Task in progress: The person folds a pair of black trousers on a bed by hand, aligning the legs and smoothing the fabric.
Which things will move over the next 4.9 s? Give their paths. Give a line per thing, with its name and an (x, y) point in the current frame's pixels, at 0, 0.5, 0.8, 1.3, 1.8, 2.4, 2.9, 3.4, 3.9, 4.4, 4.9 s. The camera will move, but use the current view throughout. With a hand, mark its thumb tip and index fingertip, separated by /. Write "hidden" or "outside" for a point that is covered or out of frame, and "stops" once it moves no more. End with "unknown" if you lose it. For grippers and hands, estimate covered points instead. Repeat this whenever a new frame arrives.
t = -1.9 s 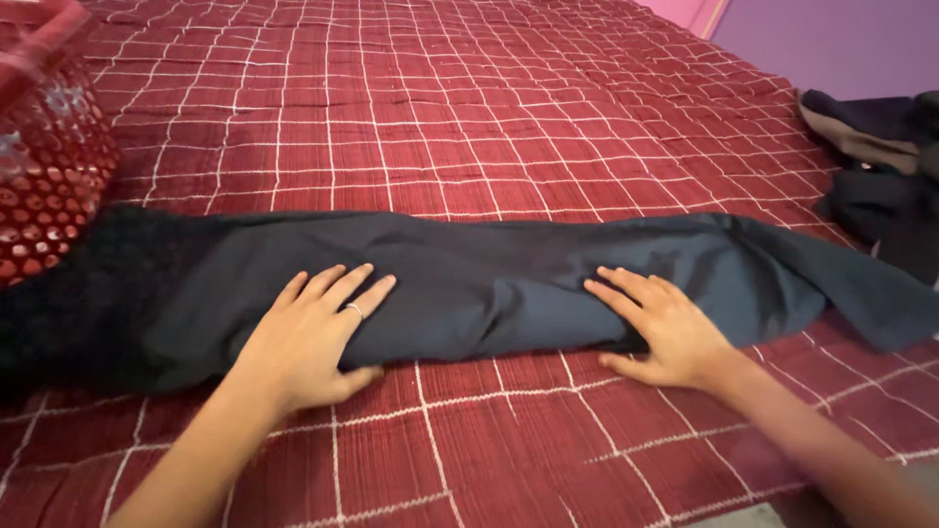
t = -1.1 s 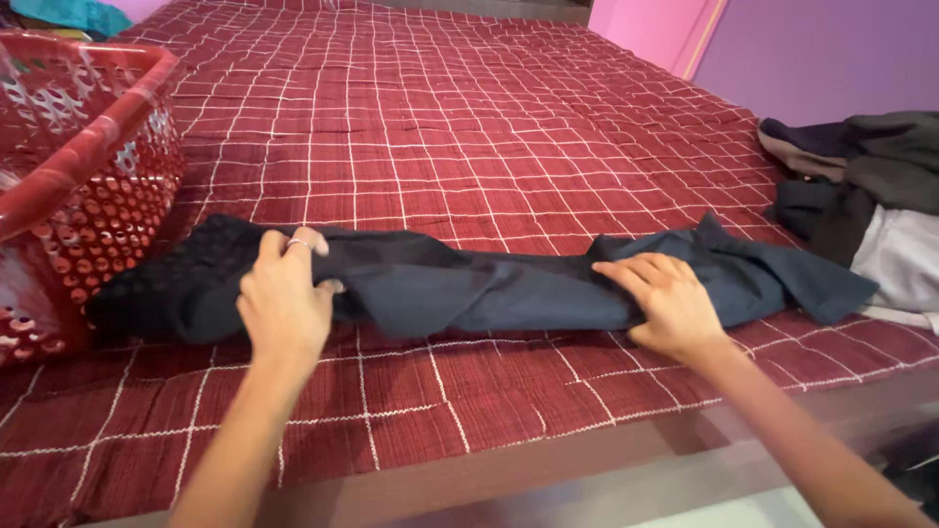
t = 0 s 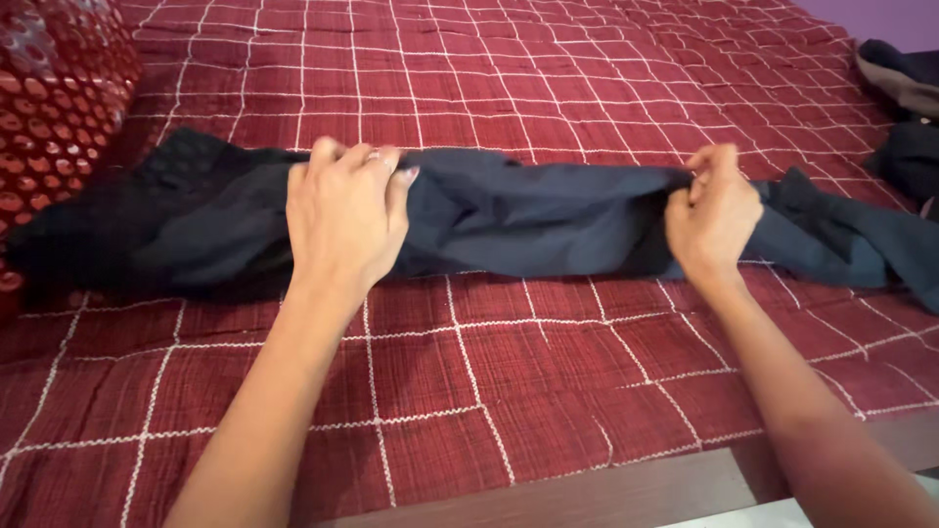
black trousers: (491, 220) (517, 229) (519, 231) (490, 255) (474, 252) (486, 247) (475, 251) (504, 206) (507, 207) (490, 219) (510, 219)
left hand: (409, 178)/(399, 163) (491, 265)/(468, 165) (478, 217)/(473, 213) (421, 290)/(402, 240) (409, 216)/(394, 214) (402, 230)/(388, 216) (416, 228)/(383, 209) (299, 246)/(227, 201) (231, 198)/(203, 205) (269, 218)/(200, 185) (472, 266)/(446, 134)
right hand: (689, 190)/(694, 168) (720, 186)/(724, 173) (718, 188)/(722, 166) (623, 197)/(629, 189) (520, 340)/(485, 294) (441, 367)/(464, 320) (478, 327)/(457, 312) (591, 201)/(593, 184) (588, 208)/(600, 188) (560, 208)/(548, 190) (524, 225)/(546, 145)

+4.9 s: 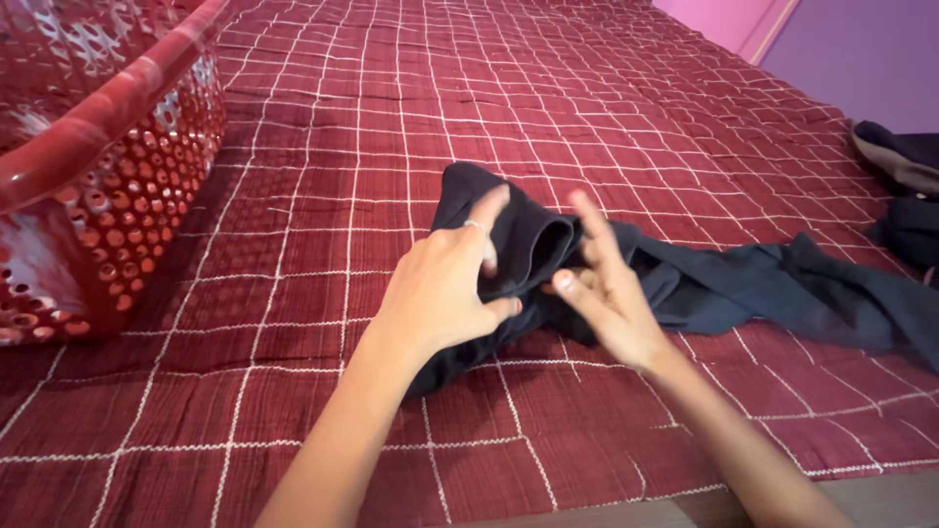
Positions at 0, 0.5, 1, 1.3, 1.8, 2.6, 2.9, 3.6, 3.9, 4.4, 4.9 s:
black trousers: (550, 267) (553, 266) (541, 270) (546, 265) (566, 274) (608, 252) (635, 266) (573, 285) stops
left hand: (517, 307)/(498, 193) (541, 346)/(502, 235) (373, 221)/(346, 156) (473, 312)/(440, 235) (442, 351)/(446, 256) (283, 240)/(303, 199) (280, 127)/(305, 101) (409, 391)/(438, 302) (389, 319)/(426, 285) (380, 311)/(413, 275) (447, 364)/(421, 285)
right hand: (562, 273)/(582, 204) (554, 282)/(566, 260) (573, 266)/(584, 236) (613, 233)/(620, 210) (619, 311)/(613, 250) (912, 220)/(899, 204) outside (620, 336)/(586, 290) (611, 318)/(583, 289) (609, 316)/(579, 289) (701, 377)/(681, 329)

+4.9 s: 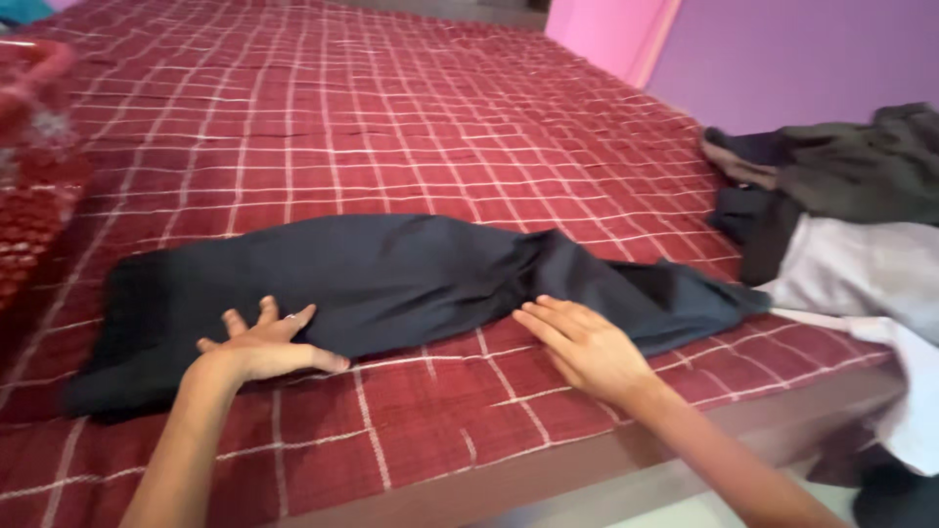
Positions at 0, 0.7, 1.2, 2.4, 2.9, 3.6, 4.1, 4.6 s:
black trousers: (448, 282) (451, 275) (448, 285) (445, 297) (469, 279) (506, 206) (508, 285) (490, 286)
left hand: (333, 373)/(310, 305) (456, 338)/(384, 280) (455, 355)/(383, 283) (330, 381)/(355, 328) (351, 280)/(330, 280) (272, 188)/(293, 141) (266, 356)/(308, 309) (234, 349)/(256, 301)
right hand: (554, 348)/(529, 308) (717, 286)/(722, 262) (777, 227)/(775, 189) (695, 321)/(691, 288) (754, 253)/(756, 243) (786, 146)/(775, 133) (765, 277)/(746, 260) (723, 300)/(710, 273)

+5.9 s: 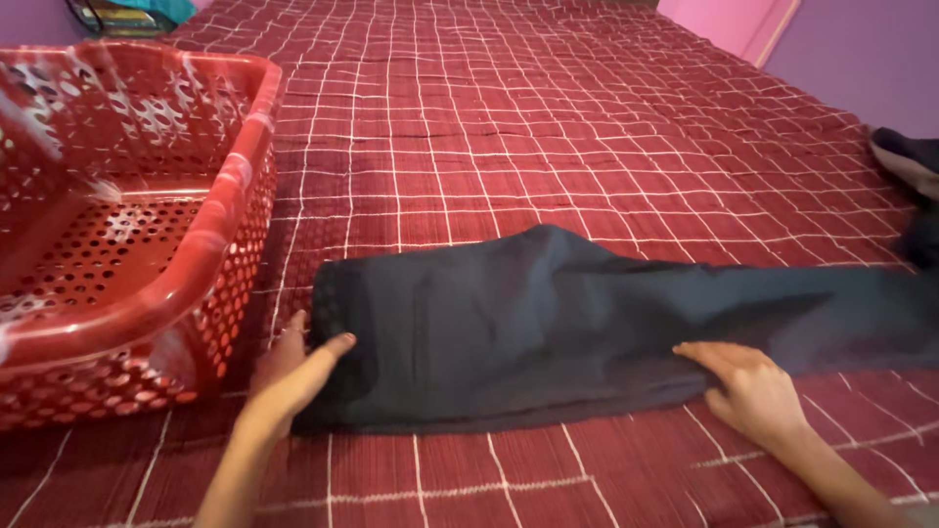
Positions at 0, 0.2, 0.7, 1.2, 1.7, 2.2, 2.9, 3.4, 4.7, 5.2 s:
black trousers: (580, 330) (582, 326) (596, 359) (603, 371) (602, 366) (665, 367) (628, 357) (616, 362) stops
left hand: (342, 343)/(302, 318) (366, 356)/(302, 317) (299, 383)/(232, 341) (378, 517)/(348, 410) (330, 500)/(355, 412) (277, 412)/(299, 365) (435, 288)/(417, 235) (503, 404)/(465, 324) (565, 386)/(514, 326) (481, 340)/(430, 289)
right hand: (718, 386)/(682, 348) (722, 388)/(686, 346) (751, 407)/(722, 383) (843, 397)/(825, 344) (858, 387)/(858, 340) outside (847, 275)/(837, 246) (747, 405)/(731, 364) (650, 351)/(666, 307) (646, 339)/(683, 298)

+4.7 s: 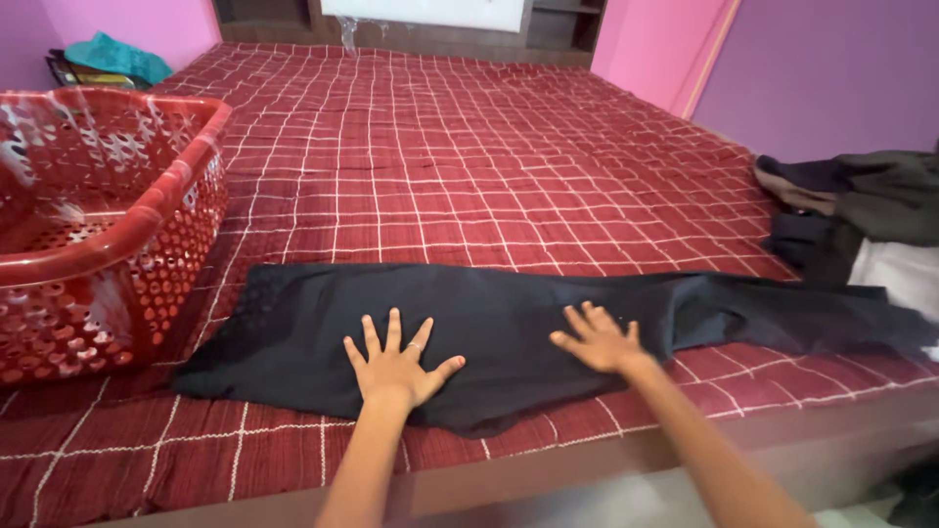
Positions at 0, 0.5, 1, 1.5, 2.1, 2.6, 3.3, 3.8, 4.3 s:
black trousers: (521, 334) (521, 334) (521, 334) (521, 334) (521, 334) (521, 334) (521, 334) (521, 334) (543, 326)
left hand: (462, 363)/(424, 320) (393, 332)/(353, 295) (398, 331)/(353, 293) (410, 329)/(360, 290) (410, 329)/(367, 290) (409, 330)/(366, 292) (391, 341)/(353, 304) (350, 359)/(285, 334) (319, 361)/(272, 327)
right hand: (548, 340)/(565, 306) (547, 332)/(581, 299) (533, 315)/(594, 285) (449, 313)/(463, 274) (481, 304)/(489, 277) (422, 346)/(423, 305) (506, 344)/(528, 307) (549, 402)/(557, 342) (569, 394)/(542, 347)

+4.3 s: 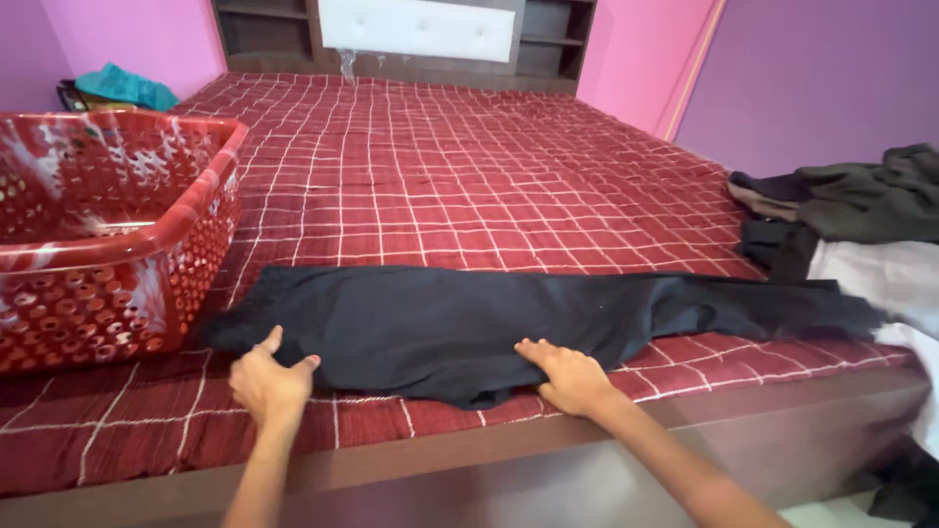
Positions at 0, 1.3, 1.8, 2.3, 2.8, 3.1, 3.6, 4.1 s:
black trousers: (521, 323) (453, 349) (383, 333) (391, 345) (390, 342) (412, 343) (404, 333) (461, 354)
left hand: (316, 358)/(273, 327) (525, 361)/(494, 321) (441, 303)/(444, 305) (455, 314)/(431, 289) (436, 281)/(419, 283) (389, 277)/(392, 284) (499, 287)/(500, 280) (499, 354)/(471, 311)
right hand: (546, 385)/(521, 343) (728, 305)/(762, 326) (524, 330)/(492, 297) (499, 347)/(497, 316) (513, 314)/(514, 305) (554, 290)/(546, 272) (549, 281)/(540, 249) (755, 301)/(788, 289)

